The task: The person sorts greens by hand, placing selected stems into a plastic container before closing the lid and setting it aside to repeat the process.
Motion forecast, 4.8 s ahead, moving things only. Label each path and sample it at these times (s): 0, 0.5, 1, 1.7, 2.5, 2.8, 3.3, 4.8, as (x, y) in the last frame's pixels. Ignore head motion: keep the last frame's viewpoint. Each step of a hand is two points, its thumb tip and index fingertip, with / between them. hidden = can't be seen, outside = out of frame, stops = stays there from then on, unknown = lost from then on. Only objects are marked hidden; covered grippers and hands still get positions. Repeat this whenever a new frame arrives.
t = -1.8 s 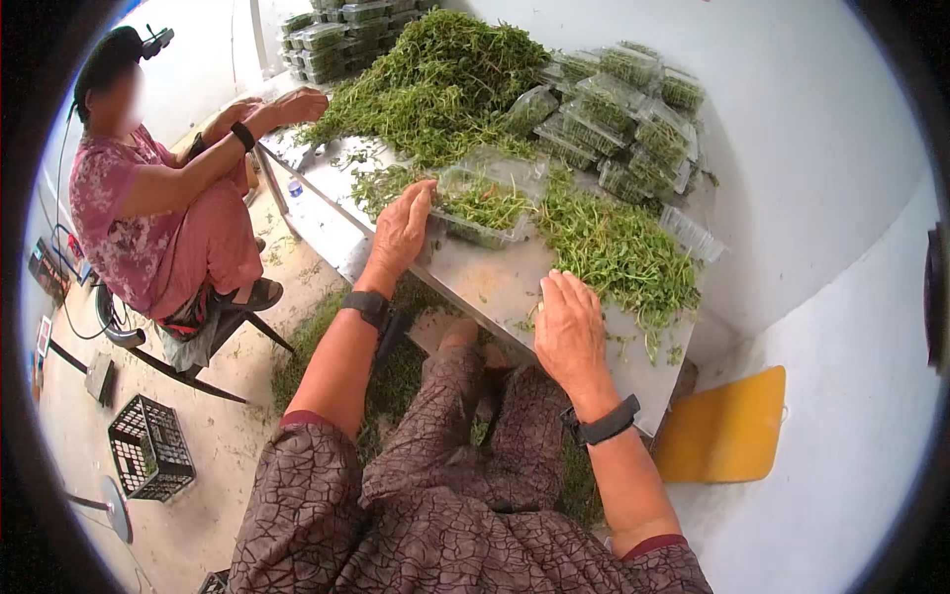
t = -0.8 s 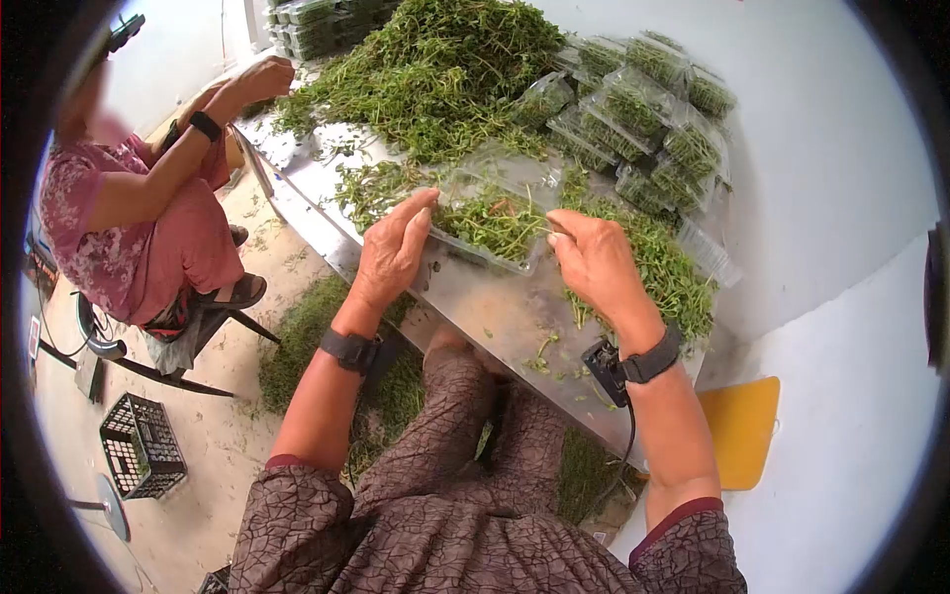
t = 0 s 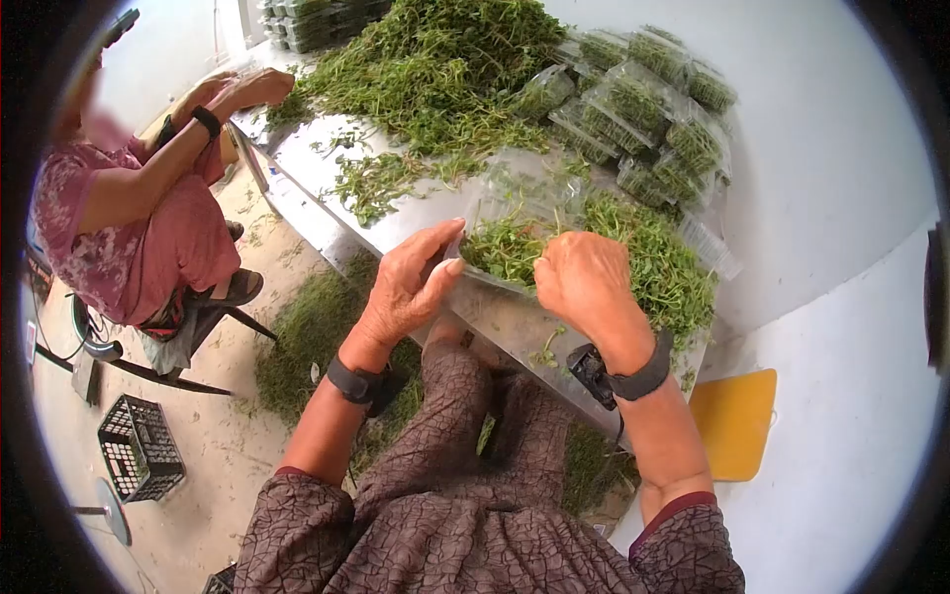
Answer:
clear plastic clamshell container: (515, 238) (536, 241) (536, 241) (536, 241) (536, 241) (533, 250) (523, 254) (521, 249)
left hand: (458, 264)/(454, 224) (517, 316)/(522, 250) (528, 324)/(533, 277) (558, 309)/(558, 257) (529, 302)/(523, 281) (478, 290)/(500, 277) (452, 283)/(485, 273) (431, 282)/(456, 247)
right hand: (544, 263)/(563, 271) (547, 287)/(554, 287) (588, 251)/(589, 245) (564, 260)/(557, 249) (654, 290)/(648, 273) (671, 279)/(668, 278) (680, 274)/(683, 276) (564, 242)/(563, 223)

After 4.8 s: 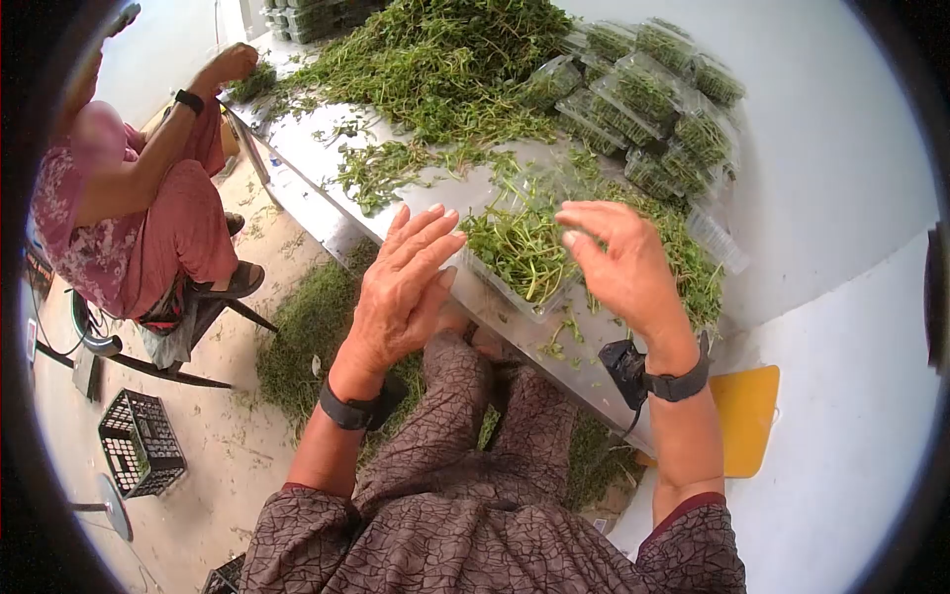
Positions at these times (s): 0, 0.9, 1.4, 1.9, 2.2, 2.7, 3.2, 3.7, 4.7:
clear plastic clamshell container: (525, 239) (525, 239) (536, 249) (533, 254) (531, 254) (535, 256) (537, 256) (550, 263) (540, 263)
left hand: (437, 272)/(463, 236) (499, 271)/(500, 242) (521, 305)/(521, 284) (526, 259)/(530, 233) (521, 249)/(510, 237) (511, 249)/(525, 239) (517, 219)/(529, 219) (529, 282)/(515, 269) (534, 314)/(535, 266)
right hand: (574, 232)/(573, 213) (574, 262)/(570, 245) (563, 306)/(574, 286) (545, 348)/(549, 311) (548, 343)/(548, 312) (545, 337)/(549, 313) (557, 342)/(556, 303) (585, 359)/(582, 317) (593, 345)/(598, 322)

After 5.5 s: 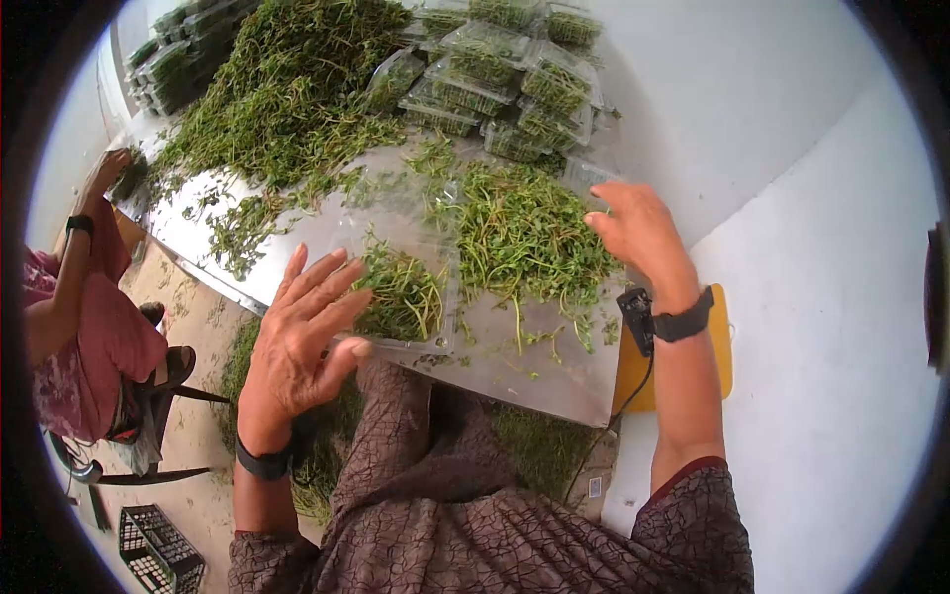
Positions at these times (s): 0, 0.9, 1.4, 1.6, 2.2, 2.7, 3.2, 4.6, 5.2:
long branching green sprig: hidden hidden (594, 173) (621, 154) (625, 125) (469, 145) (373, 205) (368, 261) (303, 267)
left hand: (376, 348)/(361, 297) (370, 328)/(363, 301) (364, 329)/(357, 303) (361, 331)/(358, 306) (362, 323)/(370, 280) (458, 275)/(392, 176) (290, 265)/(311, 257) (351, 274)/(355, 270) (266, 224)/(314, 214)
right hand: (591, 217)/(596, 194) (573, 215)/(584, 216) (605, 183)/(623, 192) (620, 160)/(644, 181) (632, 122)/(650, 141) (511, 149)/(508, 138) (450, 173)/(474, 220) (408, 275)/(396, 261) (432, 253)/(427, 239)

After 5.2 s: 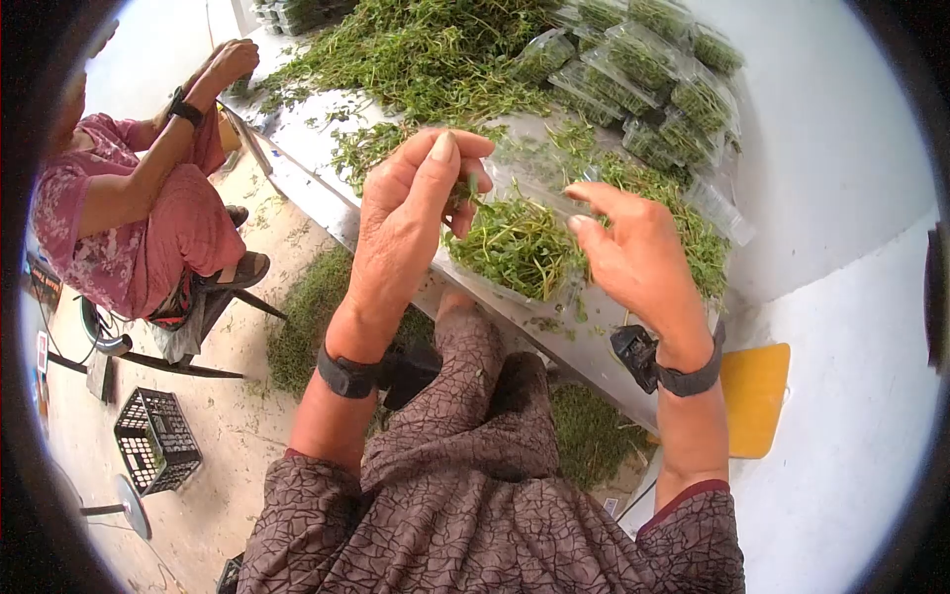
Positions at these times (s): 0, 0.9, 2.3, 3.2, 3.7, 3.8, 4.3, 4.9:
long branching green sprig: (466, 190) (479, 167) (548, 191) hidden hidden hidden hidden hidden
left hand: (445, 135)/(489, 145) (448, 148)/(488, 122) (524, 197)/(528, 187) (475, 242)/(492, 205) (494, 269)/(499, 235) (484, 268)/(490, 231) (488, 274)/(486, 252) (538, 287)/(538, 251)
right hand: (583, 220)/(578, 207) (551, 233)/(566, 184) (560, 200)/(569, 210) (584, 257)/(580, 238) (550, 279)/(560, 262) (574, 266)/(583, 246) (550, 289)/(568, 289) (668, 243)/(679, 236)

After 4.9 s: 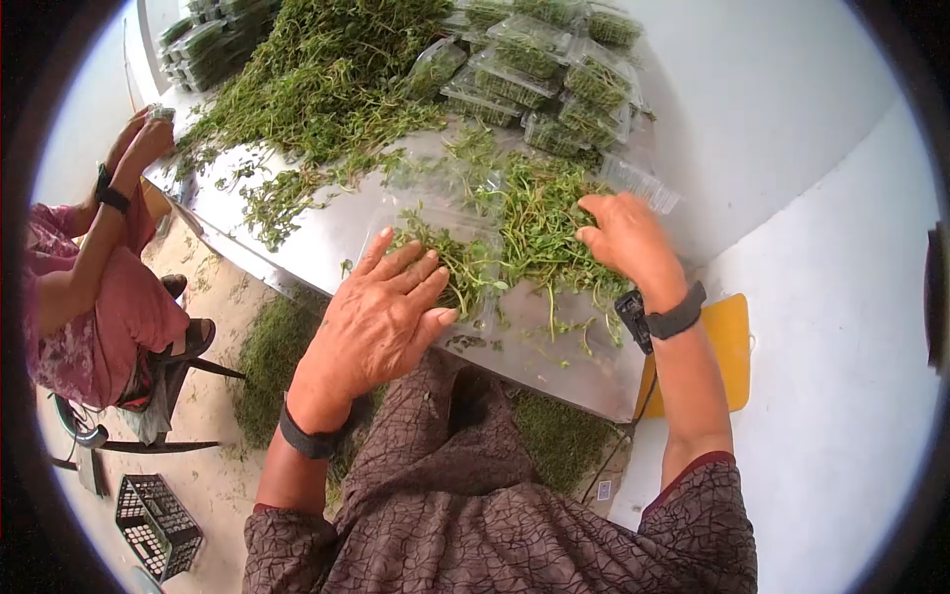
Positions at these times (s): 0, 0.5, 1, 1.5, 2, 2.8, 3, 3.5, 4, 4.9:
small leafy green sprig: hidden (600, 186) (472, 157) hidden hidden hidden hidden hidden hidden hidden
leafy green stem: hidden hidden hidden hidden (548, 302) (538, 240) (557, 204) (452, 244) hidden hidden
left hand: (445, 308)/(443, 271) (444, 308)/(437, 277) (379, 312)/(378, 280) (364, 296)/(365, 259) (424, 305)/(416, 278) (368, 299)/(376, 263) (344, 301)/(350, 272) (337, 316)/(338, 281) (380, 338)/(377, 284) (404, 339)/(397, 298)
right hand: (583, 230)/(593, 220) (618, 192)/(606, 176) (495, 171)/(487, 155) (513, 231)/(506, 205) (574, 290)/(568, 289) (569, 237)/(567, 232) (581, 207)/(583, 205) (495, 236)/(490, 215) (472, 295)/(460, 272) (472, 310)/(470, 292)

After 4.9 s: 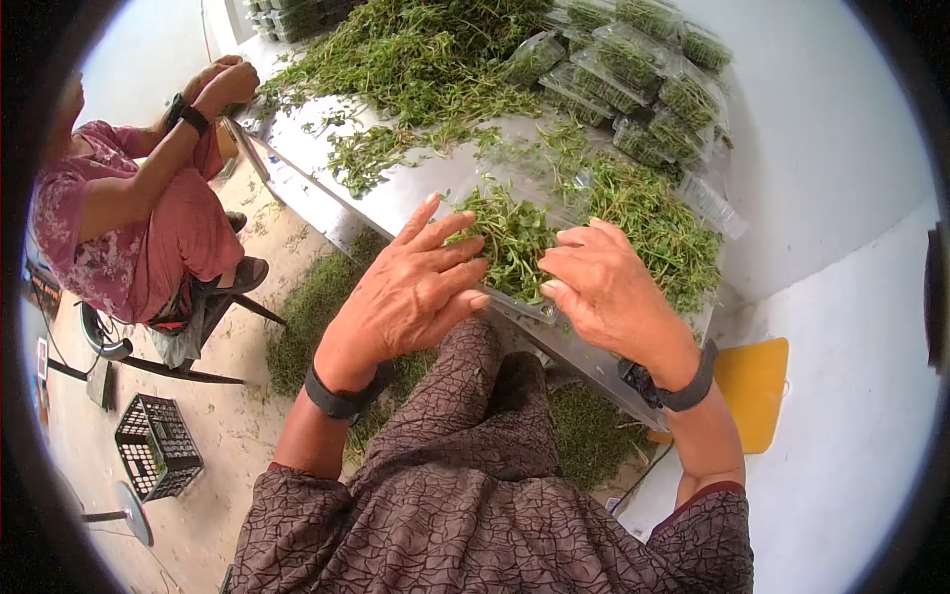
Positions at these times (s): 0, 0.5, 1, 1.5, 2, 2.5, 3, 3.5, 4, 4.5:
clear plastic clamshell container: (514, 229) (514, 229) (514, 229) (514, 229) (514, 229) (509, 220) (495, 175) (495, 178) (498, 180) (498, 172)
left hand: (484, 302)/(482, 263) (433, 273)/(451, 238) (473, 289)/(473, 263) (533, 317)/(529, 256) (469, 264)/(486, 197) (452, 209)/(456, 187) (438, 160)/(446, 168) (429, 150)/(444, 167) (430, 158)/(438, 169) (434, 157)/(441, 168)
right hand: (554, 288)/(554, 270) (596, 310)/(602, 283) (657, 369)/(660, 344) (653, 352)/(655, 314) (574, 284)/(580, 222) (561, 247)/(581, 219) (642, 203)/(655, 193) (678, 252)/(700, 250) (691, 227)/(694, 230) (663, 245)/(674, 242)

